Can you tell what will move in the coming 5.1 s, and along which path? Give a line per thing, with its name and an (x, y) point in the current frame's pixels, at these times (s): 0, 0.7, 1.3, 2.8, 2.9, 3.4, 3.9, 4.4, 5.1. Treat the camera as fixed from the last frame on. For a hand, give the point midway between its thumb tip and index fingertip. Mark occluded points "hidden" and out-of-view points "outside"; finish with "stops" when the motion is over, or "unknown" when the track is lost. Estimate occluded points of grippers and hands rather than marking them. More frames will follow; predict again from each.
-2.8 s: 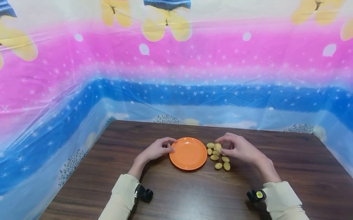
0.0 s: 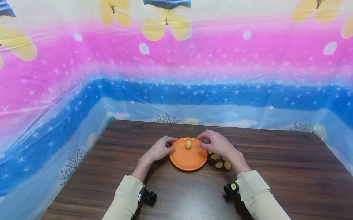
yellow oval nut: hidden hidden hidden (226, 151) (226, 151) (225, 149) (218, 147) (209, 145) (200, 145)
right hand: (194, 141) (206, 142) (213, 145) (221, 148) (221, 148) (220, 146) (214, 145) (205, 144) (196, 144)

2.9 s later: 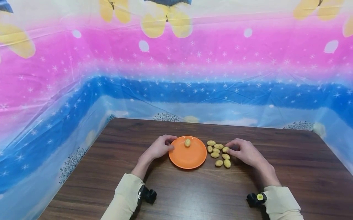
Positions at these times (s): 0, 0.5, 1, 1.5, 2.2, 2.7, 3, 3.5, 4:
yellow oval nut: (226, 150) (225, 147) (218, 146) (209, 143) (200, 144) (194, 144) stops
right hand: (221, 147) (220, 145) (214, 143) (205, 142) (196, 142) (190, 142) (189, 143) (191, 142) (197, 142)

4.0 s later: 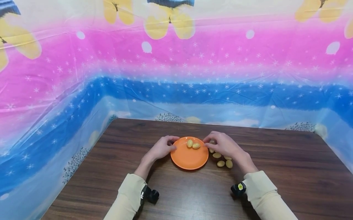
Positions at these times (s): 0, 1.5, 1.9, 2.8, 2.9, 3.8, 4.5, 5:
yellow oval nut: (220, 147) (220, 147) (220, 147) (219, 146) (219, 146) (214, 143) (208, 144) (200, 148)
right hand: (199, 142) (215, 144) (216, 144) (215, 144) (216, 144) (212, 140) (206, 142) (198, 144)

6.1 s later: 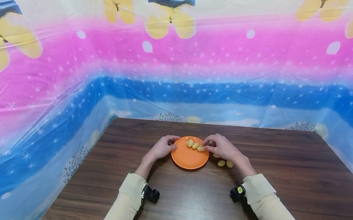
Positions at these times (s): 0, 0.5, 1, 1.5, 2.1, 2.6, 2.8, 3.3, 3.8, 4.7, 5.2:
yellow oval nut: (212, 143) (212, 143) (212, 143) (212, 143) (213, 143) (213, 143) (213, 143) (213, 143) (210, 143) (204, 147) (201, 149)
right hand: (199, 145) (203, 142) (207, 140) (208, 139) (207, 140) (207, 140) (207, 140) (207, 140) (205, 141) (198, 145) (196, 146)

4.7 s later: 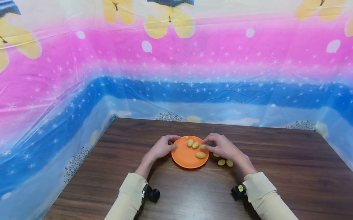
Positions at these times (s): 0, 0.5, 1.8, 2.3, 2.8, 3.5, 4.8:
yellow oval nut: (212, 148) (212, 148) (212, 148) (212, 148) (213, 149) (213, 148) (202, 145)
right hand: (198, 144) (196, 146) (202, 143) (207, 143) (207, 144) (207, 145) (197, 142)

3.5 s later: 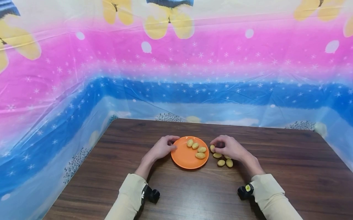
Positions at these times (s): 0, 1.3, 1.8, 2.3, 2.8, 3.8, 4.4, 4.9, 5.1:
yellow oval nut: (213, 149) (202, 145) (195, 145) (189, 146) (183, 146) stops
right hand: (207, 145) (197, 143) (191, 143) (184, 145) (180, 144) (179, 143) (188, 143) (197, 145) (199, 145)

